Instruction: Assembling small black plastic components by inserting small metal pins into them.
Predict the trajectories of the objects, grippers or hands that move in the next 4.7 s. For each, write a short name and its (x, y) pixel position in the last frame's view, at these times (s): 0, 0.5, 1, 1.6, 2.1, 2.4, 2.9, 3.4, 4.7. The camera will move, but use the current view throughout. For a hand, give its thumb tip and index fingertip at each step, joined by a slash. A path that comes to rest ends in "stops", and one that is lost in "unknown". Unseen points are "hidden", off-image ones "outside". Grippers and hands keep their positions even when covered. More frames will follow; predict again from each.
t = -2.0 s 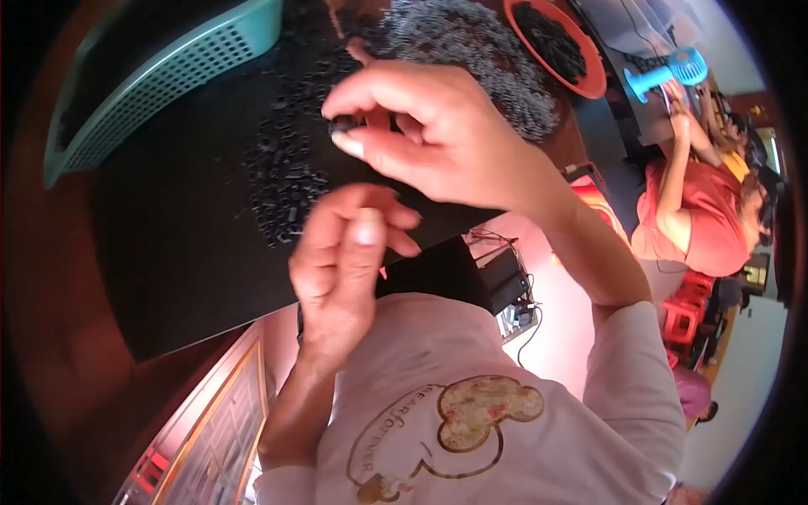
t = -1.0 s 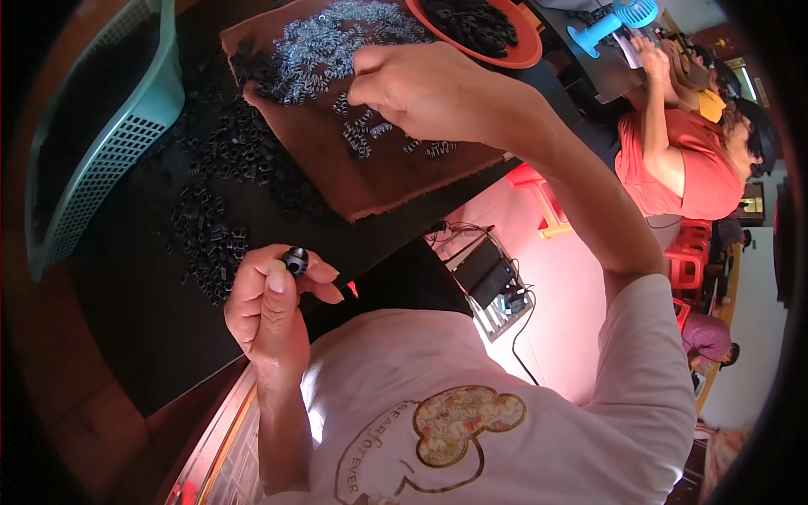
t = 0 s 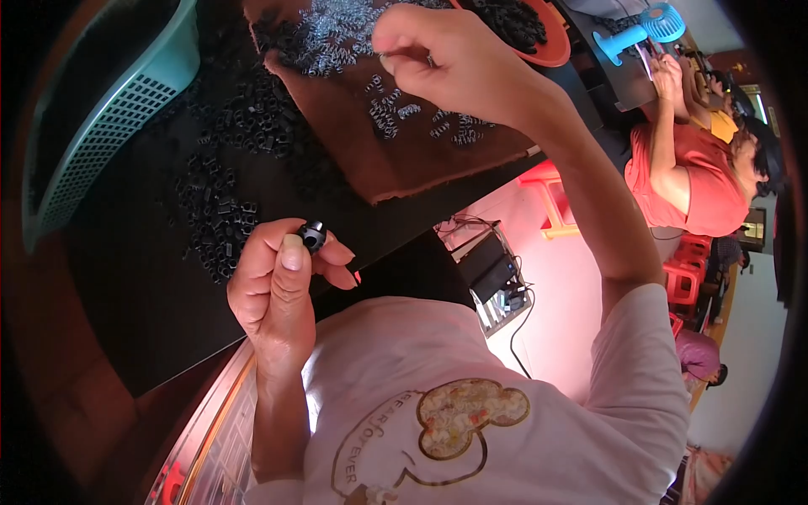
round black plastic housing: (312, 235) (302, 236) (304, 244) (292, 249) (302, 253) (309, 253) (306, 249) (298, 246) (309, 245)
small black plastic insert: hidden hidden hidden hidden hidden hidden hidden (306, 181) (315, 242)
left hand: (286, 243)/(318, 233) (273, 247)/(311, 230) (278, 251)/(319, 232) (259, 252)/(299, 244) (274, 250)/(310, 252) (282, 249)/(317, 251) (274, 249)/(312, 250) (263, 248)/(305, 239) (282, 242)/(310, 239)
right hand: (399, 62)/(402, 63) (310, 200)/(316, 206) (323, 242)/(313, 233) (316, 255)/(283, 230) (284, 180)/(265, 170) (280, 174)/(273, 162) (260, 178)/(254, 162) (313, 193)/(318, 179) (333, 245)/(337, 242)

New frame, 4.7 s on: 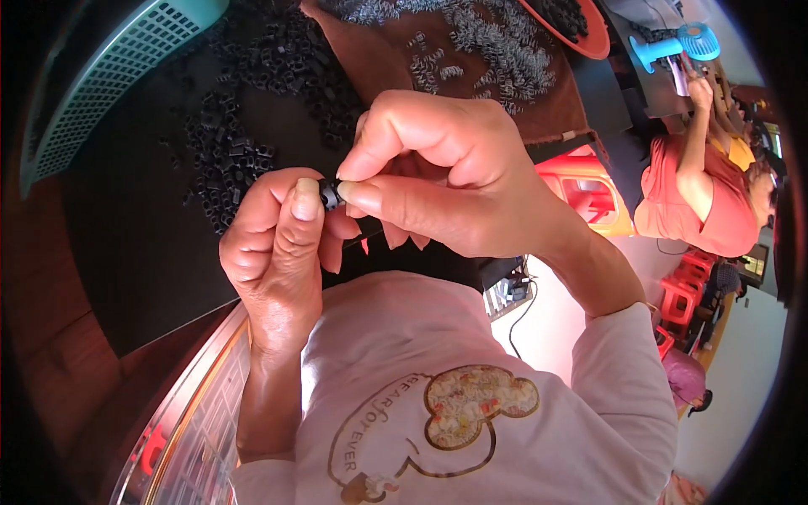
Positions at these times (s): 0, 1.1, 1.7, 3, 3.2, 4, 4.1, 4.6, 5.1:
round black plastic housing: (330, 194) (354, 190) hidden hidden hidden hidden hidden hidden hidden
round black plastic housing: hidden hidden hidden hidden hidden hidden hidden (218, 65) (294, 183)
small black plastic insert: (341, 188) (350, 160) hidden hidden hidden hidden hidden hidden hidden
left hand: (300, 187)/(331, 189) (334, 184)/(363, 191) (335, 195)/(364, 180) (350, 197)/(371, 199) (350, 199)/(373, 201) (361, 211)/(377, 204) (364, 209)/(378, 205) (355, 203)/(372, 204) (248, 182)/(281, 164)
right hand: (361, 194)/(367, 191) (361, 192)/(374, 164) (362, 210)/(379, 180) (282, 10)/(263, 2) (278, 17)/(264, 16) (240, 56)/(234, 53) (231, 57)/(230, 53) (228, 73)/(230, 51) (326, 196)/(302, 173)

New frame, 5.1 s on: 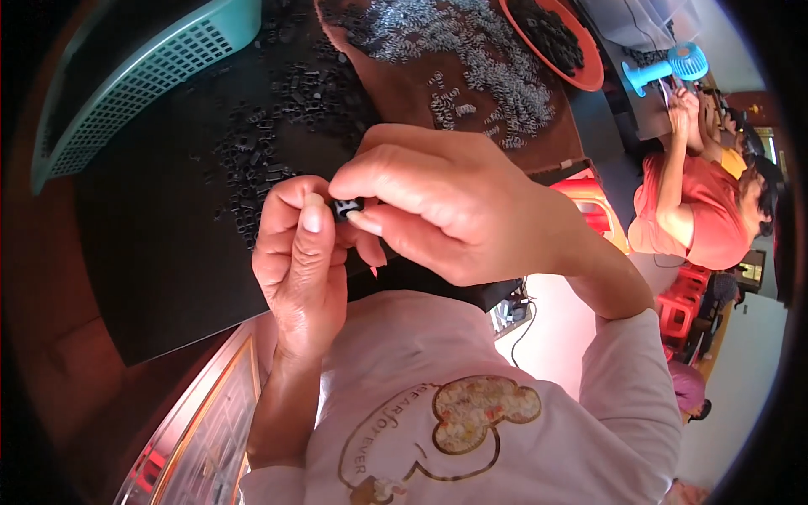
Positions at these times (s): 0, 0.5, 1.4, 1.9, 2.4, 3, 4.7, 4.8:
round black plastic housing: (346, 207) (357, 220) (369, 227) (376, 227) (374, 223) (375, 225) (345, 211) (343, 211)
small metal spring: hidden hidden hidden hidden hidden (441, 72) (379, 183) (370, 196)
left hand: (301, 204)/(328, 189) (316, 209)/(359, 203) (341, 219)/(367, 221) (349, 220)/(371, 225) (347, 218)/(371, 220) (348, 216)/(372, 226) (308, 202)/(345, 205) (307, 202)/(346, 203)
right hand: (376, 220)/(358, 199) (382, 230)/(371, 215) (450, 80)/(450, 76) (466, 68)/(472, 60) (467, 69)/(464, 66) (468, 66)/(459, 64) (380, 168)/(407, 165) (374, 177)/(401, 177)

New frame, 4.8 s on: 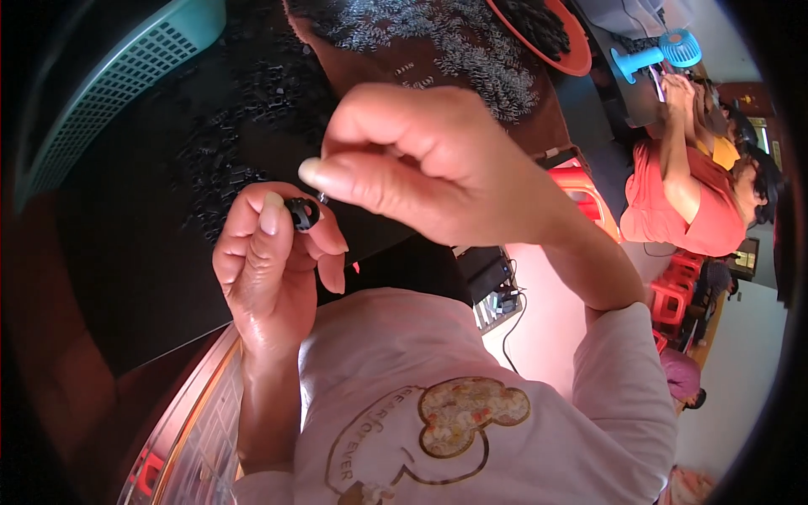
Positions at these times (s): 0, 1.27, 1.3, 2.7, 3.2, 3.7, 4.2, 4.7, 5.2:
round black plastic housing: (302, 213) (301, 220) (303, 221) (317, 227) (305, 217) (317, 217) stops
small black plastic insert: hidden hidden hidden (272, 134) (340, 198) (332, 215) (328, 217) stops
left hand: (263, 205)/(305, 204) (263, 212)/(307, 217) (263, 212)/(307, 218) (283, 215)/(317, 228) (263, 206)/(308, 210) (275, 206)/(317, 209) (285, 211)/(310, 214) (288, 216)/(309, 213) (294, 219)/(313, 217)
right hand: (323, 177)/(360, 174) (313, 225)/(307, 210) (316, 211)/(313, 197) (297, 145)/(281, 133) (362, 200)/(353, 178) (355, 222)/(347, 206) (348, 227)/(345, 215) (348, 231)/(344, 223) (348, 232)/(344, 223)

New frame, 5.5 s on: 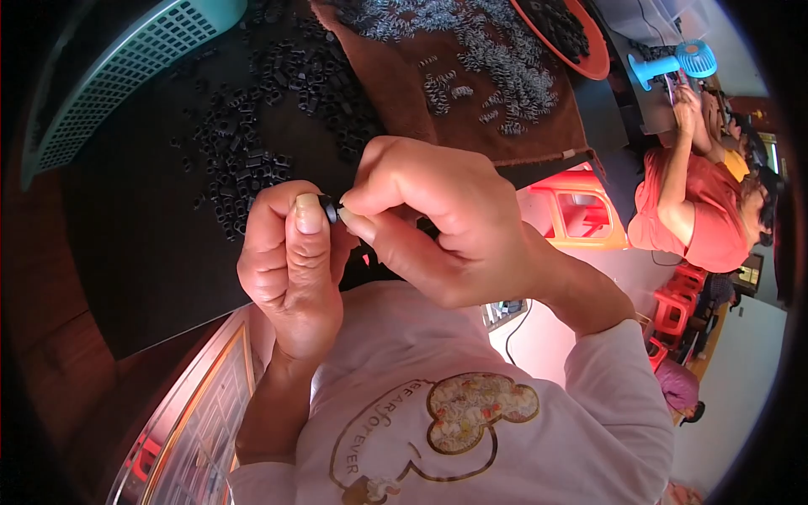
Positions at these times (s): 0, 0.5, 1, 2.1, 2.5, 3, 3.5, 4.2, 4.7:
round black plastic housing: (328, 210) (331, 213) (357, 227) (361, 208) (362, 218) (374, 218) hidden hidden hidden
small black plastic insert: (340, 210) (342, 211) (368, 222) (364, 180) hidden hidden hidden hidden hidden
left hand: (305, 209)/(327, 210) (301, 211)/(326, 206) (341, 229)/(359, 225) (340, 208)/(365, 216) (336, 214)/(361, 219) (348, 214)/(371, 223) (358, 215)/(379, 221) (371, 224)/(386, 229) (373, 223)/(384, 230)
right hand: (362, 214)/(356, 212) (363, 211)/(367, 212) (384, 228)/(394, 223) (366, 218)/(393, 190) (370, 240)/(401, 195) (387, 220)/(420, 189) outside (389, 19)/(392, 11) (250, 91)/(264, 78)

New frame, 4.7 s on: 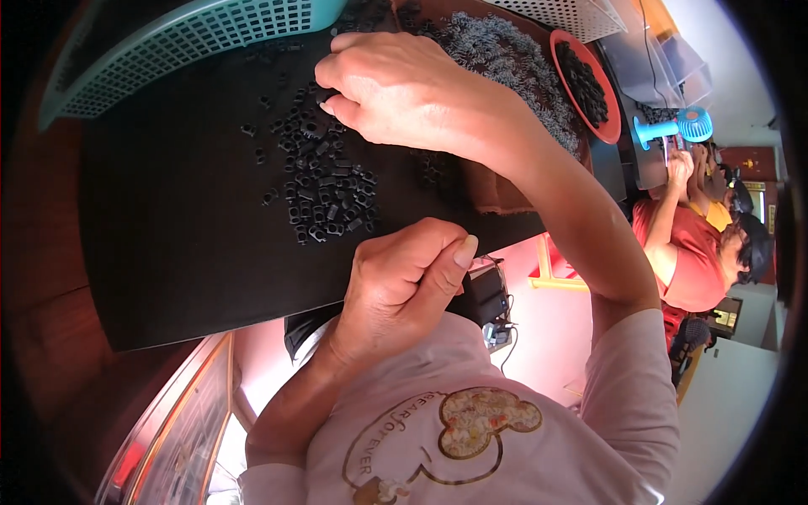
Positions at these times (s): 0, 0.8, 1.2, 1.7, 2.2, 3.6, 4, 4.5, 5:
round black plastic housing: (326, 95) (357, 94) (450, 204) (440, 221) (449, 227) (436, 220) (434, 223) (449, 227) (450, 238)
left hand: (466, 247)/(464, 254) (469, 242)/(468, 249) (390, 203)/(447, 229) (421, 215)/(441, 220) (438, 225)/(445, 227) (412, 217)/(439, 214) (411, 220)/(439, 216) (429, 223)/(449, 225) (433, 227)/(449, 233)
right hand: (342, 100)/(357, 91) (371, 108)/(380, 92) (463, 211)/(468, 187) (526, 193)/(527, 175) (501, 121)/(498, 110) (457, 236)/(462, 218) (458, 239)/(461, 215) (454, 245)/(456, 212) (453, 166)/(448, 158)

